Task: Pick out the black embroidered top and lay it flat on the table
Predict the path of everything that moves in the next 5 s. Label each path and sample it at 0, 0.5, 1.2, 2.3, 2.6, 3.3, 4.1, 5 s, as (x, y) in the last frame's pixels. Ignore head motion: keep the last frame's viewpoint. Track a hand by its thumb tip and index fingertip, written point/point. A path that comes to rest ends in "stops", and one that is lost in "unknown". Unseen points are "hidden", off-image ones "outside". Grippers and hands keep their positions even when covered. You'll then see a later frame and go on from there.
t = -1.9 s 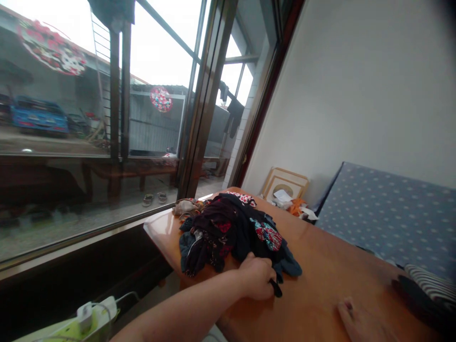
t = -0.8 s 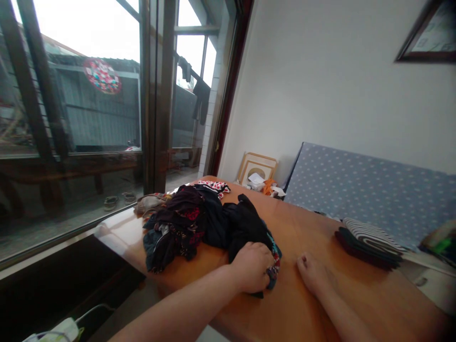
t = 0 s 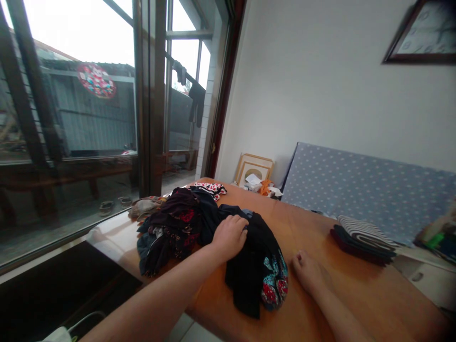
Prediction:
black top with rose embroidery: (256, 264) (256, 266) (256, 266) (256, 266) (256, 266) (256, 266) (275, 273) (283, 269)
blue denim-coloured garment: (247, 215) (247, 215) (247, 215) (247, 215) (247, 215) (247, 215) (256, 226) (250, 228)
dark grey garment: (208, 214) (219, 226) (211, 211) (203, 203) (205, 208) (202, 201) stops
left hand: (246, 233)/(250, 227) (224, 224)/(226, 222) (207, 191)/(203, 188) (204, 190)/(192, 190) (204, 194)/(193, 192) (276, 248)/(271, 233) (263, 246)/(257, 239) (246, 220)/(241, 212)
right hand: (295, 257)/(298, 265) (295, 258)/(298, 266) (295, 258)/(298, 266) (294, 256)/(297, 264) (294, 256)/(298, 264) (297, 254)/(299, 259) (305, 244)/(299, 249) (333, 246)/(338, 242)

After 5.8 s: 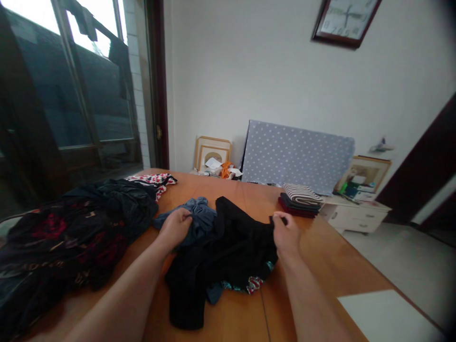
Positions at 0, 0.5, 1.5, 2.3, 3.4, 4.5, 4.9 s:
black top with rose embroidery: (229, 255) (219, 259) (258, 221) (246, 234) (245, 236) (228, 244) (218, 243)
blue denim-coloured garment: (196, 219) (196, 216) (204, 234) hidden (78, 205) (85, 205) (85, 205)
left hand: (190, 219)/(191, 220) (192, 228)/(198, 219) (201, 237)/(202, 226) unknown
right hand: (276, 215)/(274, 215) (227, 257)/(225, 235) (275, 213)/(269, 215) (253, 223)/(256, 230) (250, 224)/(251, 228) (297, 214)/(295, 212) (252, 228)/(253, 227)

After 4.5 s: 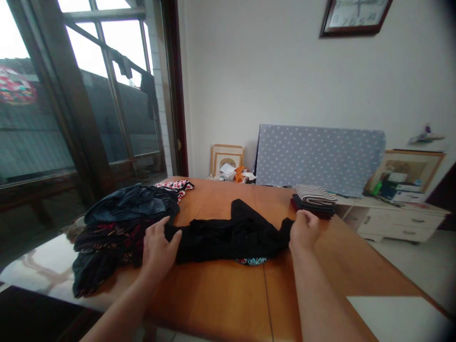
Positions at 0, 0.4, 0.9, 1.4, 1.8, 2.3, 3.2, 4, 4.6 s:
black top with rose embroidery: (235, 237) (228, 238) (231, 242) (232, 242) (229, 241) (226, 250) (216, 277) (201, 273) (212, 284)
left hand: (179, 231)/(170, 220) (199, 252)/(193, 243) (198, 249)/(190, 254) (197, 247)/(188, 256) (196, 249)/(186, 260) (191, 255)/(183, 265) (191, 227)/(197, 226) (156, 217)/(159, 213) (170, 232)/(176, 222)
right hand: (301, 213)/(301, 211) (259, 226)/(261, 225) (252, 239)/(256, 244) (252, 236)/(257, 240) (253, 235)/(257, 238) (262, 255)/(265, 260) unknown

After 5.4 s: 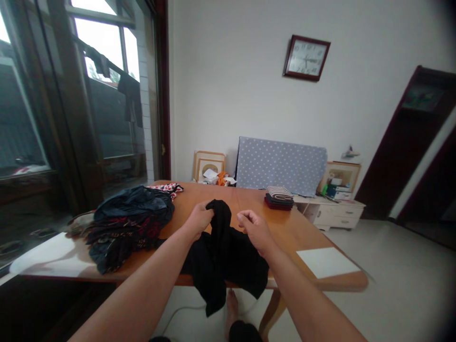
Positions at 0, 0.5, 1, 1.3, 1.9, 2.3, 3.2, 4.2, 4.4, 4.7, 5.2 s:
black top with rose embroidery: (224, 255) (235, 258) (230, 247) (229, 253) (228, 259) (224, 223) (229, 207) (226, 232) (217, 234) (230, 169) (225, 210)
left hand: (219, 215)/(222, 213) (231, 256)/(224, 243) (206, 239)/(210, 239) (200, 238)/(199, 227) (191, 237)/(191, 243) (197, 164)/(198, 162) (185, 206)/(187, 207) (167, 228)/(168, 229) (185, 205)/(184, 207) (188, 137)/(187, 133) (181, 224)/(188, 220)
right hand: (238, 216)/(236, 216) (253, 212)/(253, 214) unknown

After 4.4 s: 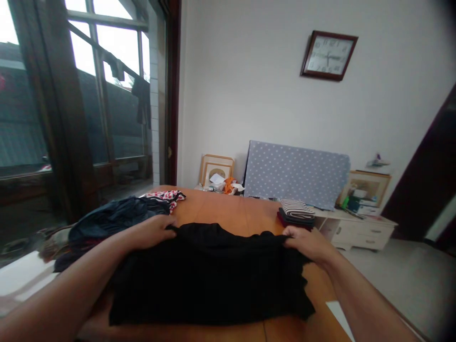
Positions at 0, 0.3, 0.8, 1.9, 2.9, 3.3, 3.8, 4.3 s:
black top with rose embroidery: (217, 274) (238, 180) (229, 231) (235, 258) (234, 281) (234, 282) (236, 281) (239, 278)
left hand: (176, 230)/(176, 231) (186, 140)/(185, 135) (172, 251)/(182, 244) (141, 308)/(155, 292) (148, 306)/(148, 311) (157, 306)/(155, 303) outside (179, 320)/(178, 321)
right hand: (287, 239)/(288, 238) (307, 162)/(310, 158) (287, 254)/(284, 248) (341, 320)/(336, 310) (309, 316)/(308, 312) (279, 331)/(280, 330) outside (288, 326)/(283, 325)

